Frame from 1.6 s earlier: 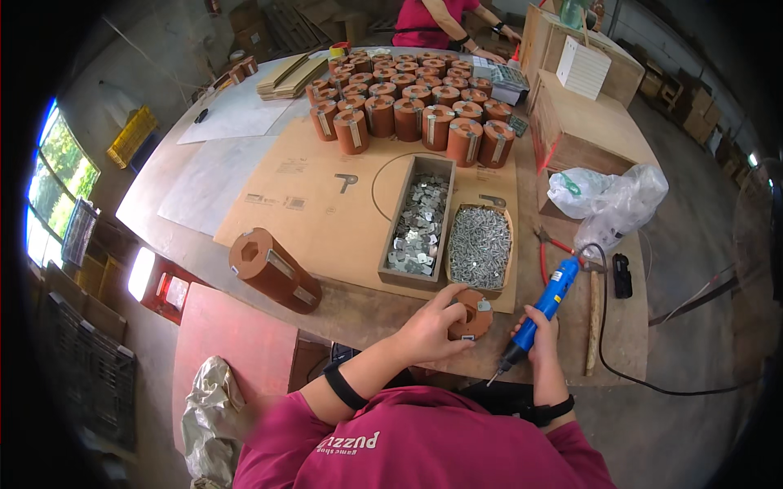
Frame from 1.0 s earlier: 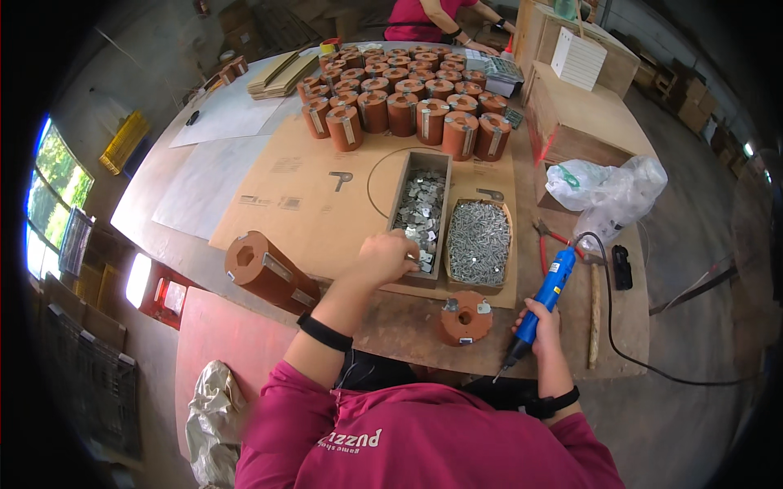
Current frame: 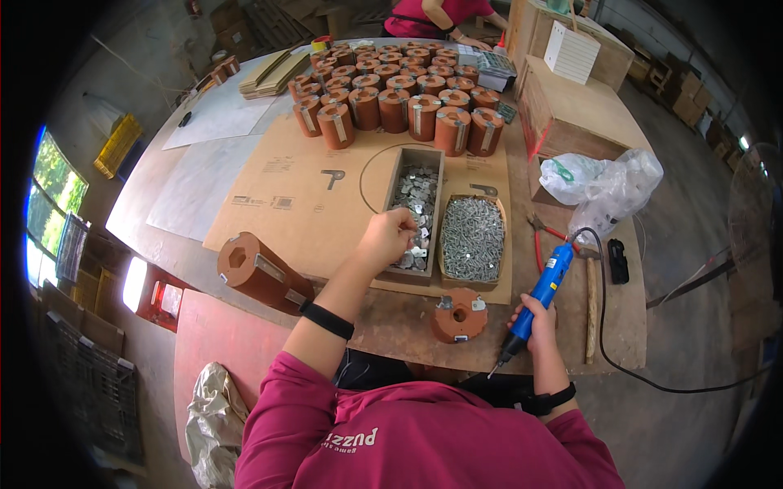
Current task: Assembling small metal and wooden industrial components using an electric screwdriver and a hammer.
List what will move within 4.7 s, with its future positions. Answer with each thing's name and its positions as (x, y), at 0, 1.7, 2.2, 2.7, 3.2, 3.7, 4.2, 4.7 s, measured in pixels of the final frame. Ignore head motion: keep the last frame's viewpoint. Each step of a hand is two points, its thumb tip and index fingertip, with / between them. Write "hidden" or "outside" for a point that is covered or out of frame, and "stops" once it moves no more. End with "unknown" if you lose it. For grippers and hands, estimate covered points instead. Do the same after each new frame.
small metal plate: (412, 232) hidden (458, 335) stops
left hand: (410, 233)/(412, 232) (459, 335)/(460, 320) (457, 346)/(460, 322) (456, 345)/(459, 325) (454, 345)/(458, 325) (461, 258)/(464, 235) (459, 258)/(461, 249) (460, 246)/(456, 240)

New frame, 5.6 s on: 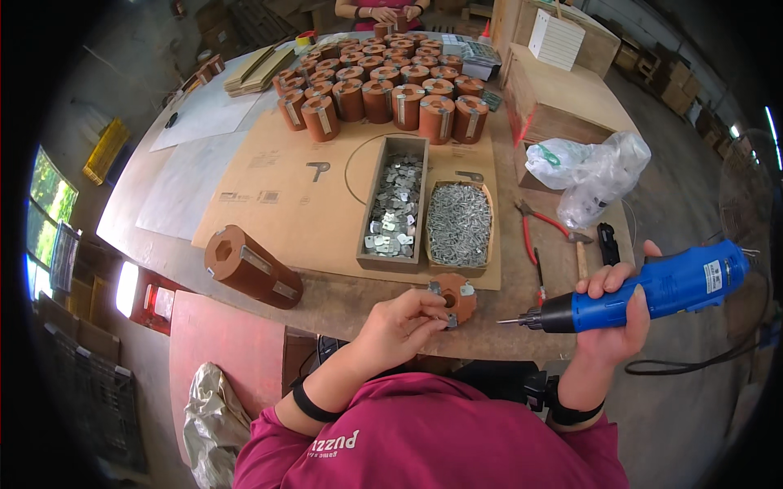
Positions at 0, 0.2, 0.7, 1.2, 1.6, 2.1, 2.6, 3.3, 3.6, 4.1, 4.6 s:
blue electric screwdriver: (636, 295) (627, 303) (625, 308) (593, 268) (542, 259) (529, 265) (518, 235) (498, 247) (500, 254) (580, 274) (526, 280)
small screw: (442, 319) (463, 337) (457, 333) hidden hidden hidden hidden hidden hidden hidden hidden
left hand: (437, 321)/(440, 309) (452, 331)/(450, 322) (456, 338)/(454, 329) (453, 331)/(456, 318) (436, 332)/(453, 314) (445, 331)/(453, 307) (458, 332)/(452, 304) (457, 325)/(449, 307) (458, 330)/(450, 312) (459, 329)/(449, 304) (451, 333)/(452, 302)
right hand: (640, 294)/(646, 236) (647, 305)/(647, 233) (600, 320)/(622, 242) (504, 292)/(543, 237) (460, 294)/(494, 235) (450, 295)/(480, 249) (451, 278)/(480, 228) (444, 281)/(472, 234) (447, 288)/(473, 246) (565, 270)/(574, 248) (510, 284)/(519, 274)

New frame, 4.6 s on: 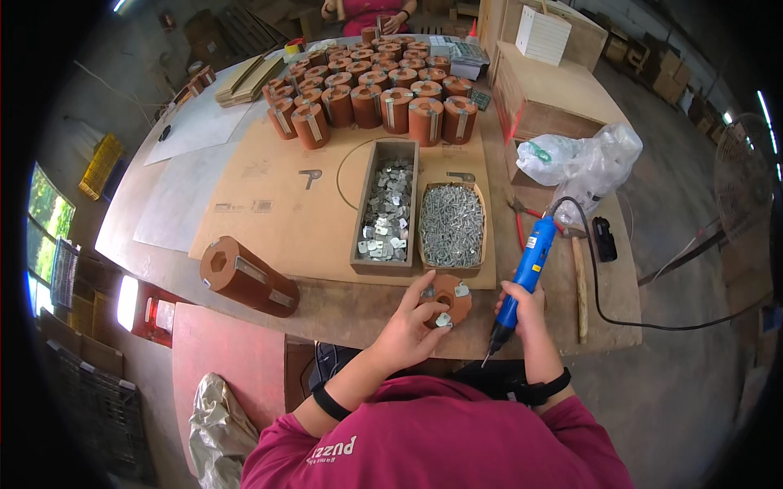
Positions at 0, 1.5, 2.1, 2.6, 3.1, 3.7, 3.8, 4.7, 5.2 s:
brown wooden cylinder with metal strips: (445, 301) (443, 305) (446, 303) (449, 303) (445, 302) (344, 127) (342, 124) stops
left hand: (449, 335)/(447, 304) (452, 334)/(423, 291) (455, 317)/(438, 265) (461, 290)/(453, 269) (438, 334)/(439, 309) (352, 134)/(339, 106) (344, 129)/(334, 104) (357, 112)/(329, 91) (175, 233)/(116, 222)
right hand: (507, 283)/(516, 272) (504, 287)/(510, 286) (504, 284)/(510, 283) (503, 284)/(509, 280) (503, 285)/(509, 281) (500, 288)/(506, 282) (498, 289)/(506, 283) (501, 290)/(503, 291) (503, 282)/(506, 280)

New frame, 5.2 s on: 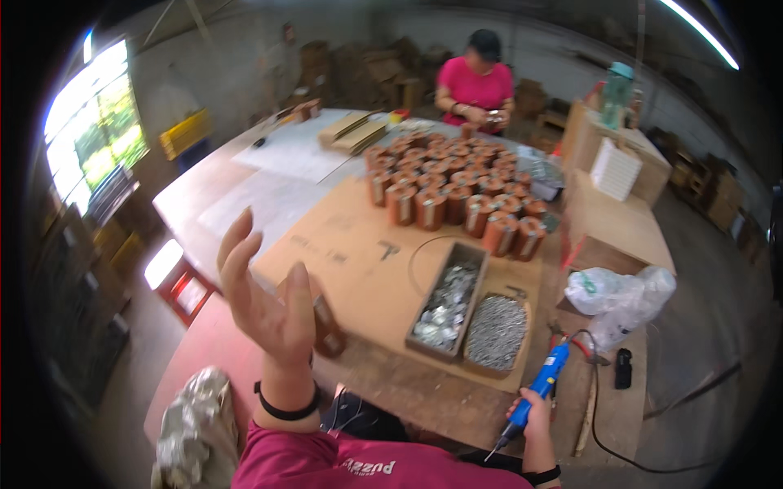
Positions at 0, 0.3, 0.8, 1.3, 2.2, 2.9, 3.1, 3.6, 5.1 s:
blue electric screwdriver: (536, 392) (536, 396) (535, 396) (536, 394) (536, 394) (536, 368) stops
wooden-handled hammer: (592, 401) (592, 401) (592, 401) (592, 401) (592, 401) (592, 401) (592, 401) (594, 443) (489, 419)
brown wooden cylinder with metal strips: (311, 303) (311, 303) (319, 304) (471, 398) (472, 399) (463, 408) (461, 407) (478, 401) (475, 408)
left hand: (301, 264)/(256, 230) (313, 319)/(263, 272) (350, 320)/(290, 288) (467, 424)/(468, 370) (470, 426)/(465, 372) (446, 436)/(463, 377) (446, 436)/(470, 387) (477, 432)/(472, 374) (478, 431)/(472, 385)
right hand: (525, 390)/(528, 390) (529, 389)/(534, 387) (528, 390)/(532, 389) (525, 390)/(529, 389) (525, 390)/(531, 388) (522, 382)/(548, 358) (558, 402)/(575, 389) (580, 460)/(588, 453) (499, 468)/(506, 436)

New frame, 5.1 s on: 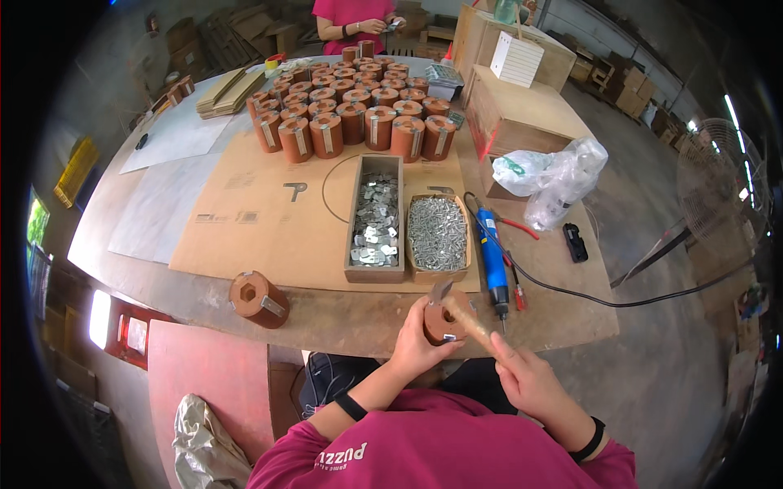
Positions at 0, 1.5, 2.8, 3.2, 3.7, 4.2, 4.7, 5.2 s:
wooden-handled hammer: (471, 324) (471, 326) (480, 317) (482, 324) (471, 327) (527, 313) (557, 349) (549, 270)
left hand: (459, 342)/(432, 296) (460, 343)/(429, 297) (460, 345)/(431, 300) (461, 344)/(433, 299) (461, 344)/(432, 299) (459, 347)/(430, 299) (447, 348)/(428, 302) (441, 347)/(414, 299)
right hand: (500, 372)/(494, 337) (491, 369)/(488, 334) (497, 369)/(496, 332) (500, 370)/(502, 333) (497, 367)/(494, 334) (526, 362)/(535, 321) (558, 379)/(562, 350) (546, 293)/(550, 274)

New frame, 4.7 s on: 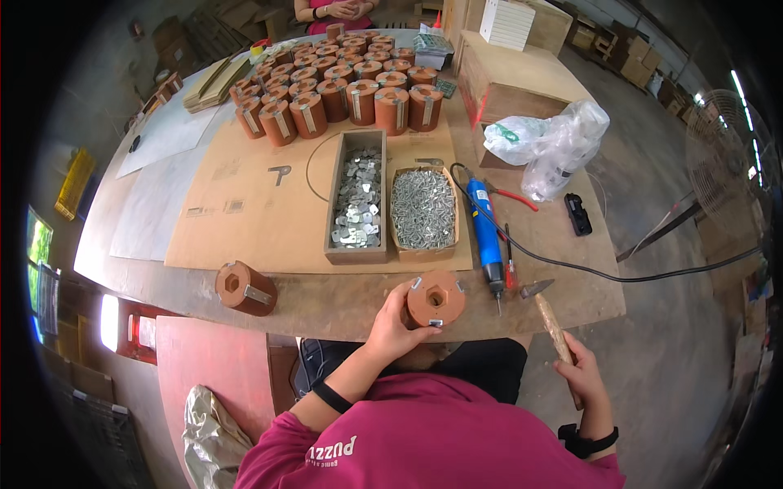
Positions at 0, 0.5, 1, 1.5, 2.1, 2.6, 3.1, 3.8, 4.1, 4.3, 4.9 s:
blue electric screwdriver: (487, 236) (487, 236) (487, 236) (486, 225) (498, 254) (496, 258) (495, 257) (468, 250) stops
wooden-handled hammer: (554, 333) (547, 245) (542, 252) stops
brown wooden cylinder with metal strips: (436, 300) (421, 298) (420, 296) (422, 299) (423, 292) stops
left hand: (437, 331)/(415, 282) (429, 330)/(399, 281) (429, 318)/(403, 267) (431, 318)/(409, 272) (345, 235)/(342, 227) (349, 238)/(341, 230) (348, 213)/(344, 213) (323, 211)/(324, 206) (323, 214)/(324, 206) (325, 212)/(328, 205) (334, 216)/(340, 209)
right hand: (557, 363)/(562, 331) (545, 269)/(551, 248) (525, 304)/(527, 294) (482, 252)/(500, 217) (484, 263)/(491, 252) (481, 268)/(488, 257) (481, 267)/(489, 257) (455, 262)/(465, 242) stops

